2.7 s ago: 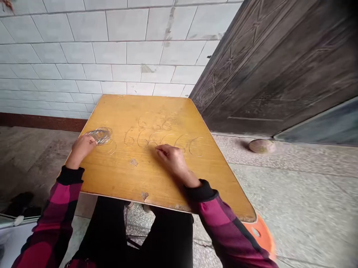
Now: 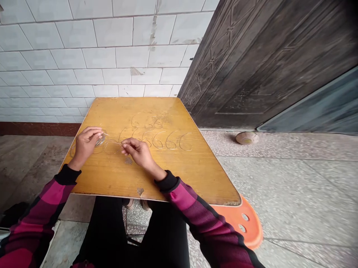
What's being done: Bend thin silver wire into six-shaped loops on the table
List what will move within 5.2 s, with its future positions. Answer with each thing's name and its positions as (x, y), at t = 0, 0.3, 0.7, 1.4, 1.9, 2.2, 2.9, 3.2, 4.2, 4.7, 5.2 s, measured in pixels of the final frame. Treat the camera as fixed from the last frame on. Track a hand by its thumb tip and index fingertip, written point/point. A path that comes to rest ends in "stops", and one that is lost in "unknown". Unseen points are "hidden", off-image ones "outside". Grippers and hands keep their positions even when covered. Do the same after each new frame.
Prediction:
thin silver wire piece: (112, 140) (131, 132) (137, 132) (135, 159) (139, 158) (142, 153) (147, 148) (152, 147) (147, 148) (127, 137) (129, 143)
left hand: (99, 133)/(103, 133) (120, 135)/(122, 134) (123, 139)/(124, 132) (139, 152)/(137, 158) (140, 156)/(138, 161) (141, 158)/(138, 163) (141, 160)/(138, 164) (139, 159)/(136, 163) (141, 161)/(138, 165) (130, 145)/(128, 148) (133, 149)/(131, 151)
right hand: (123, 145)/(122, 146) (148, 137)/(143, 137) (149, 139)/(150, 138) (135, 152)/(134, 149) (146, 142)/(146, 142) (156, 137)/(156, 137) (169, 130)/(169, 131) (180, 125)/(179, 126) (165, 128)/(162, 127) (132, 156)/(131, 150) (130, 160)/(126, 158)

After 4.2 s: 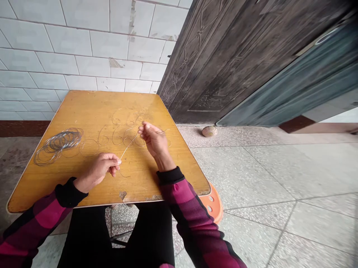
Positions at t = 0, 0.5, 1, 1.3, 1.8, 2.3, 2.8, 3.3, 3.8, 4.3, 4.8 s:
thin silver wire piece: (128, 147) (103, 135) (106, 142) (105, 141) (109, 139) (111, 138) (113, 138) (113, 137) (114, 138) stops
left hand: (122, 161)/(119, 166) (109, 145)/(107, 149) (113, 149)/(110, 151) (110, 144)/(108, 147) (110, 142)/(110, 143) (110, 142)/(112, 140) (114, 144)/(116, 141) (112, 141)/(115, 142) (112, 145)/(113, 151) (107, 142)/(108, 145) (109, 143)/(110, 147)
right hand: (146, 125)/(143, 123) (112, 158)/(110, 151) (110, 162)/(105, 160) (113, 158)/(110, 159) (121, 144)/(117, 139) (122, 144)/(114, 137) (122, 143)/(114, 138) (121, 145)/(113, 138) (119, 143)/(114, 138) (114, 145)/(114, 146) (115, 142)/(116, 144)

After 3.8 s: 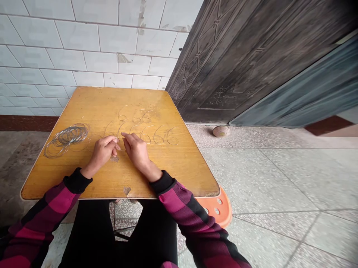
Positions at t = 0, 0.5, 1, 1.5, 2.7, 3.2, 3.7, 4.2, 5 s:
thin silver wire piece: (120, 134) (117, 135) (118, 135) (117, 136) (156, 115) stops
left hand: (118, 140)/(119, 146) (113, 138)/(114, 141) (114, 139)/(116, 142) (113, 135)/(116, 137) (116, 139)/(115, 139) (117, 140)/(117, 141) (113, 141)/(115, 141) (85, 147)/(84, 146) (74, 144)/(77, 144)
right hand: (124, 139)/(120, 134) (120, 140)/(120, 142) (121, 138)/(122, 140) (122, 138)/(122, 142) (159, 119)/(162, 119) (160, 119)/(163, 118) (136, 133)/(134, 133) (131, 143)/(127, 143) (101, 146)/(102, 150)

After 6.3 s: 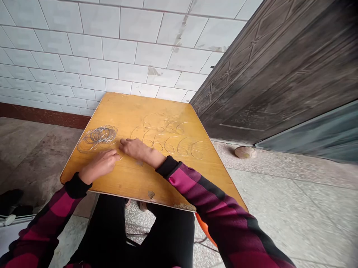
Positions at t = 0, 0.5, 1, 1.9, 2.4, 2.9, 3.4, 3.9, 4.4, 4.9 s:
thin silver wire piece: (116, 147) (114, 143) (122, 140) (159, 138) (148, 138) (148, 148) (160, 148) (157, 153) (168, 149) (175, 144)
left hand: (112, 160)/(117, 163) (106, 148)/(108, 151) (111, 141)/(112, 143) (152, 135)/(151, 135) (139, 131)/(137, 132) (134, 129)/(133, 130) (161, 155)/(157, 160) (158, 154)/(155, 158) (160, 161)/(156, 163) (161, 160)/(155, 163)
right hand: (124, 149)/(124, 150) (121, 139)/(121, 142) (133, 136)/(131, 132) (164, 146)/(159, 143) (168, 150)/(159, 149) (180, 161)/(172, 159) (169, 142)/(165, 142) (157, 147)/(152, 149) (181, 135)/(177, 136) (211, 129)/(207, 128)

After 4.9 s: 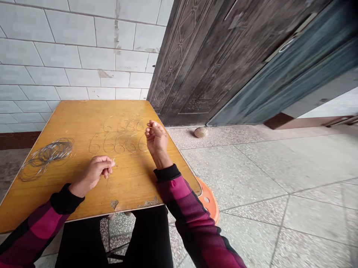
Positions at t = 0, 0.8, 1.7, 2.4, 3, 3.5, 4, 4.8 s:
thin silver wire piece: (126, 144) (113, 154) (116, 152) (109, 148) (98, 146) (93, 142) (104, 145) (106, 144)
left hand: (115, 163)/(111, 168) (114, 158)/(113, 165) (115, 161)/(112, 167) (111, 155)/(110, 157) (102, 148)/(101, 149) (93, 142)/(94, 145) (102, 146)/(104, 150) (108, 151)/(109, 156)
right hand: (152, 123)/(150, 123) (117, 145)/(115, 145) (125, 139)/(123, 137) (123, 141)/(122, 133) (109, 158)/(108, 155) (116, 149)/(114, 149) (114, 149)/(108, 142) (117, 154)/(108, 146)

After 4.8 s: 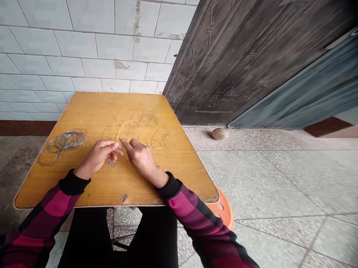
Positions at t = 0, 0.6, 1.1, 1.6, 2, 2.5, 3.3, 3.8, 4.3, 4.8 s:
thin silver wire piece: (119, 137) (119, 139) (119, 139) (120, 138) (121, 139) (121, 140) (118, 143) (124, 136) (167, 123) (167, 123)
left hand: (121, 144)/(122, 149) (118, 148)/(119, 153) (117, 146)/(119, 150) (118, 142)/(119, 146) (119, 145)/(120, 150) (120, 146)/(121, 150) (115, 141)/(115, 147) (116, 140)/(117, 144) (119, 145)/(119, 148) (119, 147)/(119, 149)
right hand: (129, 148)/(120, 139) (128, 149)/(120, 141) (124, 145)/(120, 144) (126, 142)/(124, 144) (125, 144)/(124, 145) (124, 145)/(124, 145) (122, 146)/(122, 148) (128, 145)/(130, 147) (171, 124)/(175, 124) (169, 125)/(171, 123)

